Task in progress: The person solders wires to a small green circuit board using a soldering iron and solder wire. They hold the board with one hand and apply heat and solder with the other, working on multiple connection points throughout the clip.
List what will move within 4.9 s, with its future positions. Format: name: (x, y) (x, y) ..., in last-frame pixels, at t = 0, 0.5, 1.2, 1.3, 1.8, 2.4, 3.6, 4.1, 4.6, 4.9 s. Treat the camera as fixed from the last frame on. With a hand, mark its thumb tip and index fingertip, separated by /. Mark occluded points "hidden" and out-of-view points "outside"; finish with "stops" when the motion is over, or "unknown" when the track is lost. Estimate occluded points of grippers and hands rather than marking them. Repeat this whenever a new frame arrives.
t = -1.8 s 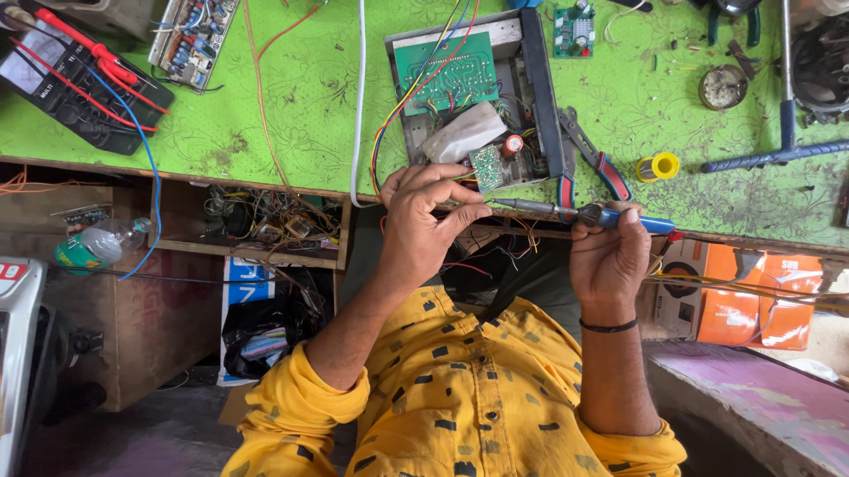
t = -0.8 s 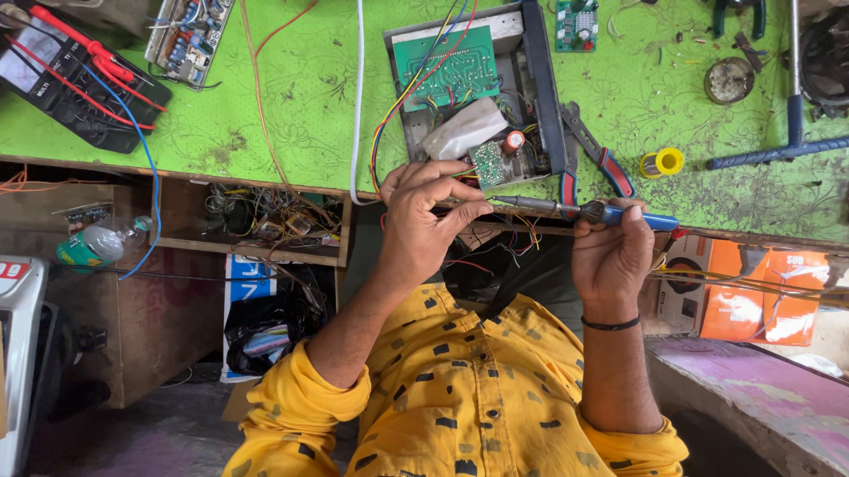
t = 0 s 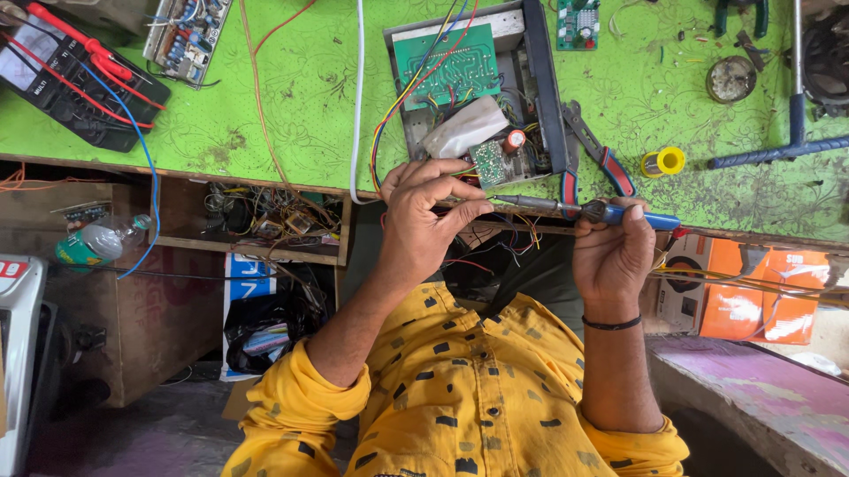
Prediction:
blue-handled soldering iron: (592, 211) (592, 211) (592, 212) (592, 212) (593, 211) (592, 211) (592, 212) (593, 211) (606, 212) (623, 223)
left hand: (489, 208)/(480, 196) (489, 208)/(480, 197) (488, 208)/(479, 196) (488, 208)/(479, 197) (488, 208)/(479, 197) (488, 208)/(479, 196) (488, 207)/(479, 196) (488, 207)/(479, 196) (467, 211)/(465, 192) (460, 198)/(469, 180)
right hand: (638, 210)/(626, 207) (639, 211)/(627, 208) (638, 210)/(626, 208) (639, 210)/(628, 208) (639, 210)/(626, 208) (638, 210)/(626, 207) (639, 210)/(627, 207) (639, 209)/(628, 207) (651, 211)/(637, 208) (672, 224)/(662, 218)

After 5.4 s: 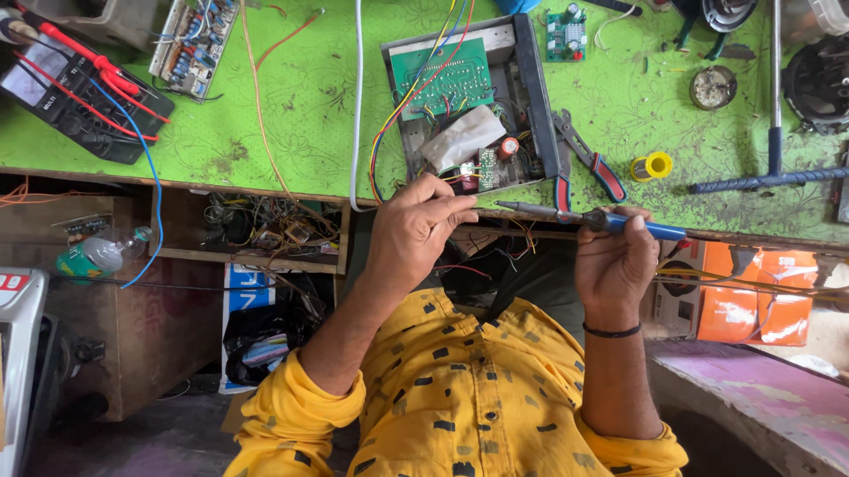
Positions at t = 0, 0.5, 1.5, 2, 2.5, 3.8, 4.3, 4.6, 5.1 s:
blue-handled soldering iron: (597, 220) (591, 217) (590, 217) (591, 218) (845, 178) (830, 85) (583, 199) (574, 199) (568, 199)
small round flux tin: (712, 87) (712, 87) (712, 87) (712, 87) (712, 87) (759, 92) (509, 225) (498, 231) (498, 232)
thin green and yellow wires: (467, 199) (481, 206) (484, 208) (484, 207) (477, 197) (474, 198) (478, 204) (477, 209) (476, 212)
right hand: (641, 218)/(632, 211) (635, 210)/(623, 206) (637, 209)/(622, 206) (637, 210)/(622, 207) (820, 227)/outside (727, 111)/(795, 67) (484, 253)/(541, 244) (473, 264)/(529, 249) (473, 265)/(529, 245)

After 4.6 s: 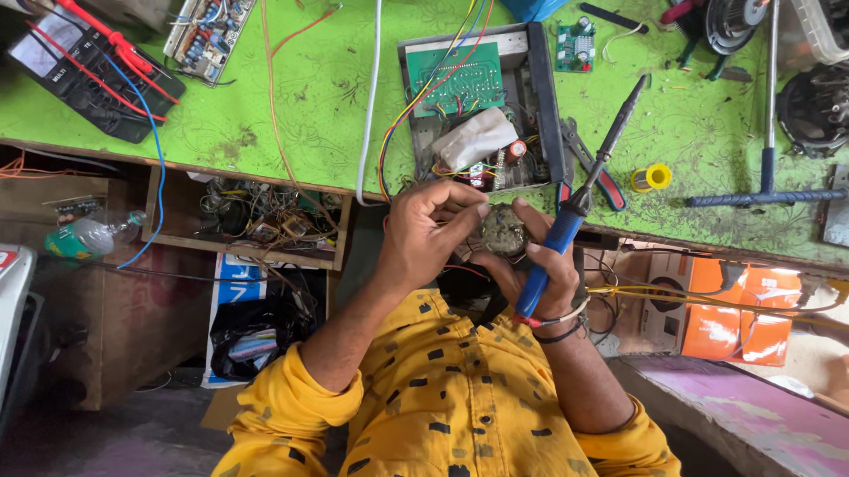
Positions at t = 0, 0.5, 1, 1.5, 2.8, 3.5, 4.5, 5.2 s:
blue-handled soldering iron: (578, 203) (573, 201) (572, 200) (648, 195) (531, 162) (628, 288) (557, 266) (550, 271)
small green circuit board: (500, 168) (500, 168) (500, 168) (500, 168) (470, 175) (473, 180) stops
small round flux tin: (503, 231) (503, 231) (502, 229) (565, 212) (616, 135) stops
thin green and yellow wires: (484, 207) (483, 210) (484, 210) (481, 210) (438, 200) (431, 206) stops
left hand: (482, 209)/(482, 202) (483, 215)/(481, 206) (484, 218)/(481, 208) (479, 218)/(478, 207) (451, 202)/(444, 191) (454, 205)/(442, 199) stops
right hand: (476, 262)/(533, 248) (475, 263)/(533, 244) (476, 261)/(532, 243) (525, 233)/(596, 222) (459, 208)/(493, 193) (654, 335)/(676, 309) (581, 299)/(601, 283) (564, 305)/(585, 291)

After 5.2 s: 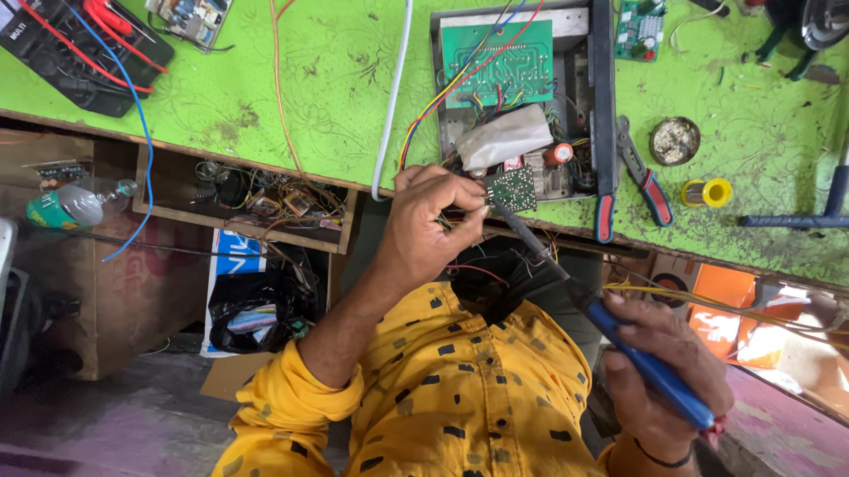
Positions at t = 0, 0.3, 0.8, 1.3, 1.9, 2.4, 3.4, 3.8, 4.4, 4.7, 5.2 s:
blue-handled soldering iron: (592, 305) (590, 308) (588, 311) (592, 314) (589, 319) (586, 322) (682, 280) (827, 271) (757, 212) (666, 331) (590, 315)
right hand: (607, 349)/(631, 332) (606, 352)/(632, 335) (603, 355)/(625, 340) (605, 356)/(628, 343) (603, 366)/(626, 353) (600, 365)/(623, 352) (646, 295)/(646, 290) outside (782, 237)/(798, 230) (685, 375)/(721, 354) (607, 361)/(633, 342)

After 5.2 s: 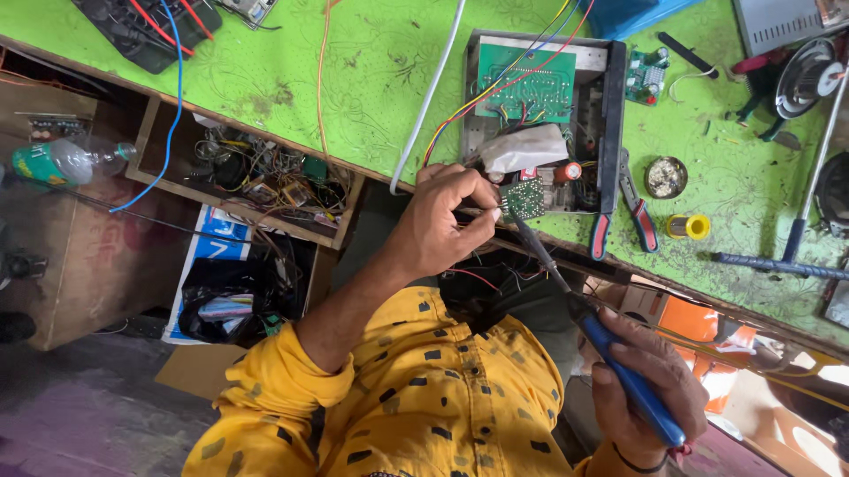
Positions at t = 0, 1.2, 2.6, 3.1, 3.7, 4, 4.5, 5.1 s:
blue-handled soldering iron: (586, 318) (580, 322) (578, 319) (589, 322) (665, 306) (664, 300) (716, 303) (773, 199)
small round flux tin: (665, 176) (665, 176) (665, 176) (665, 176) (665, 176) (665, 176) (665, 176) (710, 177)
thin green and yellow wires: (470, 215) (469, 213) (470, 213) (470, 213) (465, 213) (463, 214) (482, 199) (484, 199)
left hand: (494, 218)/(485, 212) (494, 217)/(483, 209) (493, 219)/(485, 210) (495, 219)/(485, 213) (491, 222)/(483, 214) (491, 225)/(483, 217) (500, 204)/(492, 192) (516, 211)/(508, 198)
right hand: (599, 360)/(623, 345) (591, 357)/(611, 348) (589, 356)/(609, 347) (601, 366)/(622, 354) (636, 317)/(631, 303) (626, 315)/(624, 298) (694, 257)/(717, 252) (663, 198)/(730, 171)

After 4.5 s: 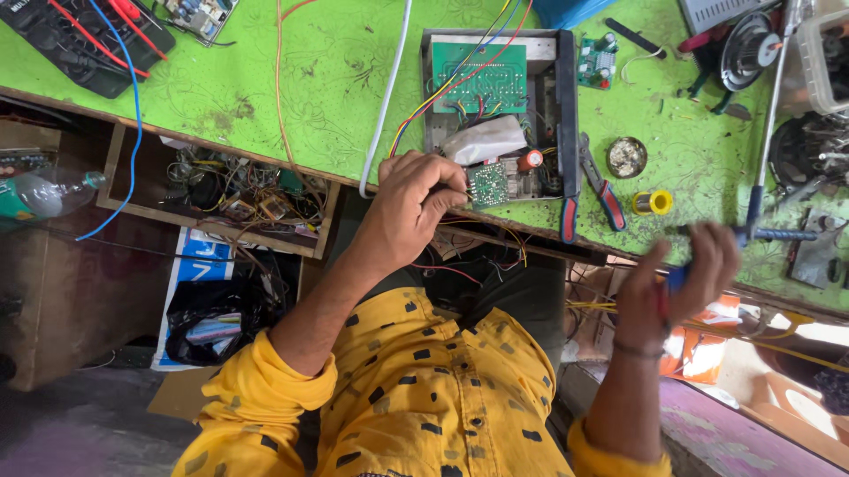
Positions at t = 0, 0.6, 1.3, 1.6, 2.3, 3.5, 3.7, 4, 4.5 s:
blue-handled soldering iron: (683, 273) (723, 168) (579, 191) (583, 191) (579, 191) (603, 197) (601, 202) (693, 269) (712, 343)
small round flux tin: (626, 158) (663, 153) (493, 223) (495, 227) (491, 226) (649, 157) stops
thin green and yellow wires: (448, 193) (449, 193) (462, 201) (464, 201) (462, 199) (443, 208) stops
left hand: (466, 197)/(457, 186) (480, 202)/(472, 190) (487, 220)/(475, 209) (485, 217)/(474, 209) (484, 222)/(475, 209) (474, 214)/(467, 202) (472, 214)/(465, 205) (472, 213)/(460, 209) (471, 209)/(458, 206)
right hand: (658, 231)/(680, 224) (623, 177)/(681, 145) (470, 240)/(518, 205) (468, 245)/(515, 209) (467, 246)/(514, 206) (479, 228)/(525, 190) (485, 234)/(523, 202) (632, 295)/(657, 286) (763, 363)/(758, 359)

